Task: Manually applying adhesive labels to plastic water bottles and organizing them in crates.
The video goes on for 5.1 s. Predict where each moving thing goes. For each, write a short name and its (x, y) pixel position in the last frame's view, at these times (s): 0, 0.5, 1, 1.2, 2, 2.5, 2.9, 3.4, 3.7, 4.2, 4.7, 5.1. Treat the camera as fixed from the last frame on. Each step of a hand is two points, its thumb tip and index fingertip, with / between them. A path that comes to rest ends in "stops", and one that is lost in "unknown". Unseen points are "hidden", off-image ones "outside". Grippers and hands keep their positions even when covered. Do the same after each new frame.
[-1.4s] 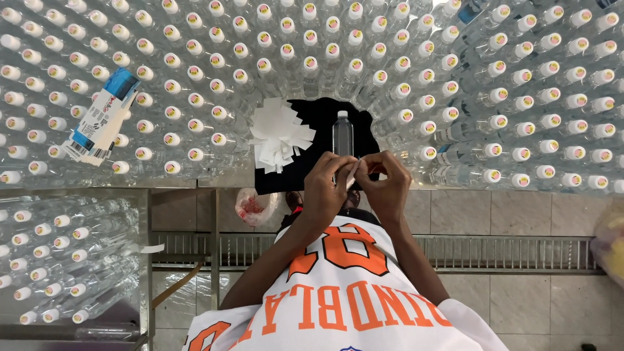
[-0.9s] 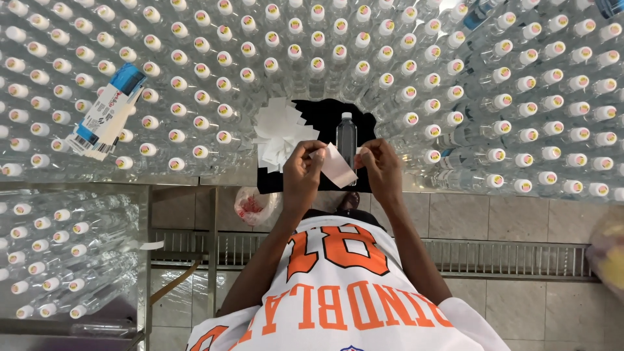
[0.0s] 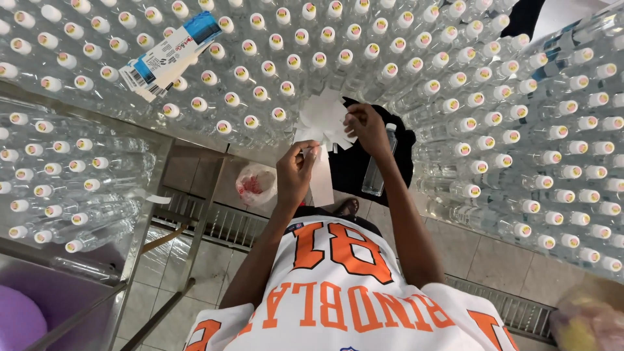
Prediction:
blue and white adhesive label: (321, 175) (343, 183) (389, 151) (402, 166) (408, 159) (469, 197) (415, 146) (389, 148) (388, 174) (377, 179) stops
white label backing strip: hidden hidden hidden hidden (346, 135) (334, 103) (367, 129) stops
left hand: (311, 152)/(317, 146) (361, 154)/(364, 139) (389, 174)/(392, 157) (397, 178)/(400, 165) (335, 127)/(341, 132) (336, 102)/(335, 86) (408, 177)/(403, 152) (373, 150)/(370, 145) (374, 169)/(371, 165) (365, 176)/(360, 176) stops
right hand: (349, 114)/(349, 113) (370, 158)/(366, 153) (397, 162)/(391, 162) (399, 169)/(393, 169) (440, 180)/(434, 177) (491, 214)/(488, 204) (430, 164)/(428, 152) (400, 189)/(390, 179) (408, 179)/(404, 182) (392, 180)/(390, 181) (392, 181)/(390, 182) (386, 179)/(386, 181)

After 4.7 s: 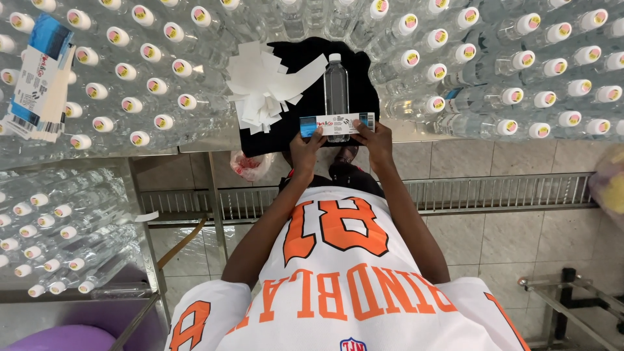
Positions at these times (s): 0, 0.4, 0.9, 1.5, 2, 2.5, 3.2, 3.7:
clear plastic water bottle: (336, 98) (336, 98) (338, 98) (320, 120) (352, 139) (461, 156) (524, 183) (512, 160)
blue and white adhesive label: (337, 124) (336, 124) (347, 119) (348, 129) (352, 156) (399, 128) (436, 174) (470, 156)
left hand: (321, 127)/(318, 125) (327, 126)/(322, 129) (314, 125)/(319, 127) (320, 85)/(300, 87) (383, 130)/(356, 92) (409, 156)/(406, 122) (444, 202)/(444, 146) (412, 164)/(406, 146)
right hand: (353, 120)/(354, 121) (348, 119)/(351, 121) (342, 127)/(377, 111) (334, 145)/(348, 117) (346, 162)/(365, 120) (411, 147)/(450, 123) (473, 198)/(516, 147) (470, 174)/(516, 155)

